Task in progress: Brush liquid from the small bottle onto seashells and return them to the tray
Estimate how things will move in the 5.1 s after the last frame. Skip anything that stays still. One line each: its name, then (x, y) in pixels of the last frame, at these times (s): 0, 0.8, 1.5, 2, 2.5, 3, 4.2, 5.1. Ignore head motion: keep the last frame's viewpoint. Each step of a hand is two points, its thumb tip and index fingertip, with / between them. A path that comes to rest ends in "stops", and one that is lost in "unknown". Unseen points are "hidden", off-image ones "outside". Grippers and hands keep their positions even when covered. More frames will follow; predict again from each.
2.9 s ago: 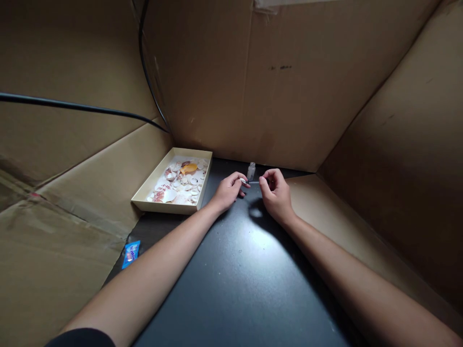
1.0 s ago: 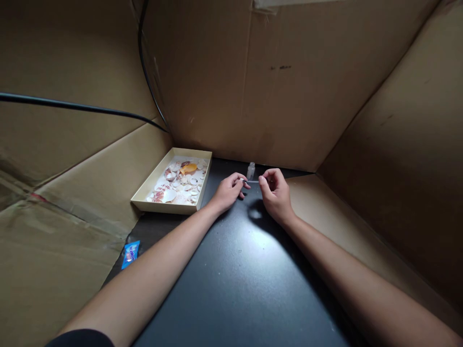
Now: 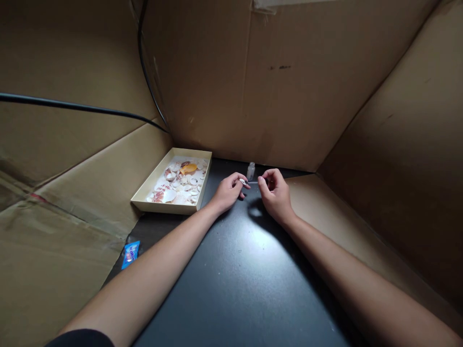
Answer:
right hand: (259, 179)/(263, 180) (260, 178)/(264, 179) (258, 179)/(263, 177) (257, 179)/(255, 173) (254, 181)/(253, 175) (255, 181)/(254, 177) (256, 188)/(259, 184) (256, 187)/(260, 183)

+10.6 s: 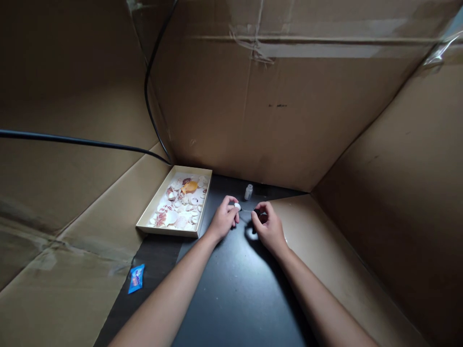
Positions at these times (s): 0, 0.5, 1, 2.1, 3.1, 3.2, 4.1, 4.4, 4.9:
small white seashell: (237, 206) (237, 206) (209, 195) hidden hidden hidden hidden hidden hidden
cream cardboard tray of seashells: (179, 202) (179, 202) (179, 202) (186, 204) (195, 213) stops
left hand: (240, 206)/(238, 205) (239, 207)/(238, 205) (209, 196)/(214, 193) (216, 202)/(213, 201) (228, 208)/(226, 201) unknown

